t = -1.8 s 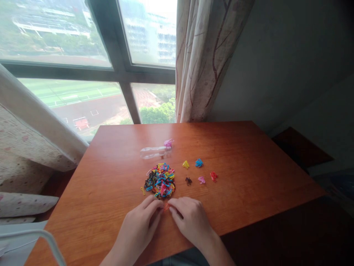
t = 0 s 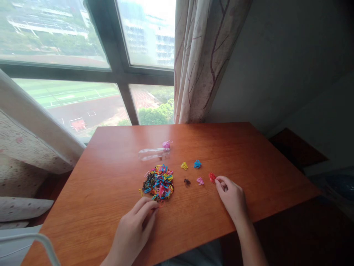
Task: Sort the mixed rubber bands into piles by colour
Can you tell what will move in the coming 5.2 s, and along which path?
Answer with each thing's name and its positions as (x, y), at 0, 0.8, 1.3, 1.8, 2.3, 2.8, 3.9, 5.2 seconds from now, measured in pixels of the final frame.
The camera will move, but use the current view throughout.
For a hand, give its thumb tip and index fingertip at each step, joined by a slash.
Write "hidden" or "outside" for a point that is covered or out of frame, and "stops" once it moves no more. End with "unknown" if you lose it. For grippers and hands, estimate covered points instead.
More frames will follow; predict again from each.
red rubber band: (160, 205) (215, 179) hidden hidden hidden hidden hidden hidden
black rubber band: hidden hidden hidden (156, 207) (156, 207) (157, 203) (187, 181) hidden
left hand: (153, 211)/(159, 210) (211, 178)/(211, 179) (184, 175)/(187, 175) (154, 205)/(156, 205) (156, 212)/(154, 215) (153, 210)/(157, 211) (180, 179)/(183, 183) (155, 209)/(160, 204)
right hand: (217, 180)/(216, 181) (223, 185)/(219, 183) (215, 188)/(212, 187) (179, 200)/(178, 204) (171, 201)/(169, 205) (172, 201)/(168, 204) (174, 203)/(171, 208) (165, 206)/(162, 209)

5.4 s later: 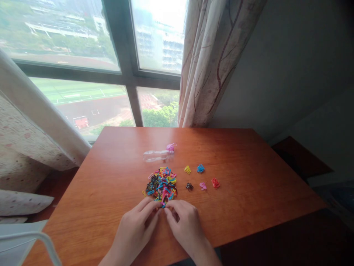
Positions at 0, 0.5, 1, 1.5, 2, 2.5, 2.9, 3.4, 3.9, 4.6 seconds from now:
black rubber band: (163, 208) (162, 207) (164, 206) (164, 207) (168, 205) (191, 187) (191, 188) hidden hidden hidden
black rubber band: hidden hidden hidden (161, 207) (159, 206) (159, 204) (167, 203) (191, 186) hidden hidden
left hand: (156, 211)/(162, 208) (157, 211)/(162, 209) (156, 210)/(162, 207) (157, 211)/(163, 210) (156, 209)/(161, 208) (155, 209)/(161, 207) (162, 208)/(168, 206) (185, 193)/(188, 194) (176, 194)/(180, 193) (154, 209)/(159, 208)
right hand: (169, 209)/(165, 212) (167, 211)/(165, 209) (170, 207)/(165, 205) (169, 211)/(163, 210) (173, 209)/(169, 209) (195, 189)/(192, 190) (198, 194)/(194, 193) (201, 195)/(196, 194) (200, 196)/(195, 196) (171, 210)/(168, 213)

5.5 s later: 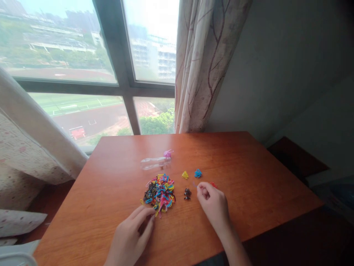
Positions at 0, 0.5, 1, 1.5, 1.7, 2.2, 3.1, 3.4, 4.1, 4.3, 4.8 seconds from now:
blue rubber band: (199, 185) (201, 174) hidden hidden hidden hidden hidden hidden hidden hidden hidden
yellow rubber band: hidden hidden hidden hidden hidden (167, 209) (185, 174) (185, 174) hidden hidden hidden
yellow rubber band: (157, 214) (157, 214) (157, 214) (157, 214) (157, 214) (157, 214) (155, 210) (155, 210) (186, 175) stops
left hand: (152, 218)/(157, 216) (151, 218)/(157, 217) (151, 217)/(156, 215) (153, 218)/(156, 216) (152, 217)/(156, 217) (153, 218)/(156, 219) (151, 219)/(154, 219) (152, 218)/(155, 218) (180, 180)/(179, 182) (182, 178)/(183, 180) (182, 178)/(183, 180)
right hand: (199, 188)/(197, 192) (204, 174)/(202, 176) (184, 203)/(181, 207) (178, 210)/(174, 213) (176, 209)/(172, 211) (171, 212)/(167, 216) (188, 176)/(187, 179) (190, 178)/(188, 180) (186, 211)/(180, 212) stops

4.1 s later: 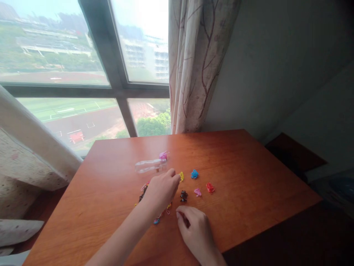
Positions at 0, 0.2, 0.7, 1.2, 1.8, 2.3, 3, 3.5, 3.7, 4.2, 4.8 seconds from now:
pink rubber band: (168, 212) (168, 212) (168, 212) (168, 212) (168, 212) (169, 213) (199, 195) (200, 195) (200, 195) (199, 195) hidden
left hand: (176, 182)/(175, 185) (178, 180)/(179, 182) (178, 180)/(179, 182) (177, 180)/(178, 182) (152, 222)/(158, 221) (152, 224)/(156, 221) stops
right hand: (182, 214)/(176, 216) (183, 214)/(176, 217) (182, 214)/(176, 218) (183, 214)/(176, 217) (180, 214)/(176, 219) (173, 213)/(170, 219) (201, 198)/(201, 200) (202, 198)/(201, 200) (202, 197)/(201, 200) (201, 199)/(199, 200) (178, 215)/(174, 223)

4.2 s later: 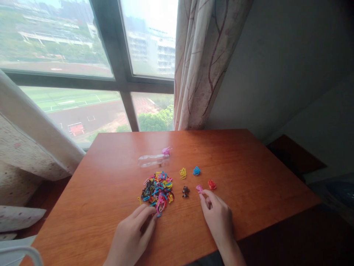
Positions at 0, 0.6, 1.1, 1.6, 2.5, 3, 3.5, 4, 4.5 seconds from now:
blue rubber band: (159, 215) (159, 214) (156, 212) (195, 167) hidden hidden hidden hidden hidden
yellow rubber band: hidden hidden hidden hidden hidden (170, 199) (169, 201) (173, 195) (183, 172)
left hand: (153, 218)/(158, 216) (154, 219)/(158, 217) (153, 215)/(158, 216) (190, 171)/(190, 175) (166, 192)/(169, 192) (153, 215)/(158, 214) stops
right hand: (202, 195)/(200, 196) (179, 210)/(176, 217) (180, 211)/(176, 217) (180, 212)/(174, 216) (180, 211)/(174, 215) (174, 205)/(171, 201) (173, 205)/(169, 208) (179, 197)/(175, 198) (187, 174)/(185, 175)

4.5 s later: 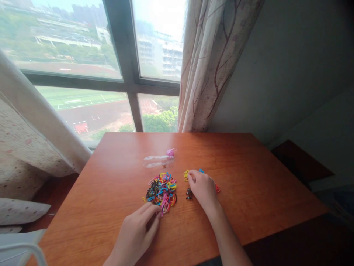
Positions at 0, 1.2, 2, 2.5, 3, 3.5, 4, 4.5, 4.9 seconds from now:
red rubber band: hidden (171, 204) (169, 207) (168, 211) (177, 203) (176, 204) (177, 203) (193, 199) (217, 189)
left hand: (158, 215)/(163, 215) (159, 215)/(164, 214) (158, 213)/(161, 208) (158, 213)/(164, 207) (159, 214)/(164, 211) (159, 214)/(164, 212) (167, 211)/(170, 209) (171, 203)/(172, 206) (167, 208)/(170, 205)
right hand: (191, 176)/(189, 177) (178, 205)/(173, 207) (174, 210)/(171, 213) (173, 215)/(168, 217) (180, 204)/(177, 207) (178, 204)/(175, 207) (178, 204)/(175, 210) (196, 199)/(193, 204) (220, 190)/(218, 193)

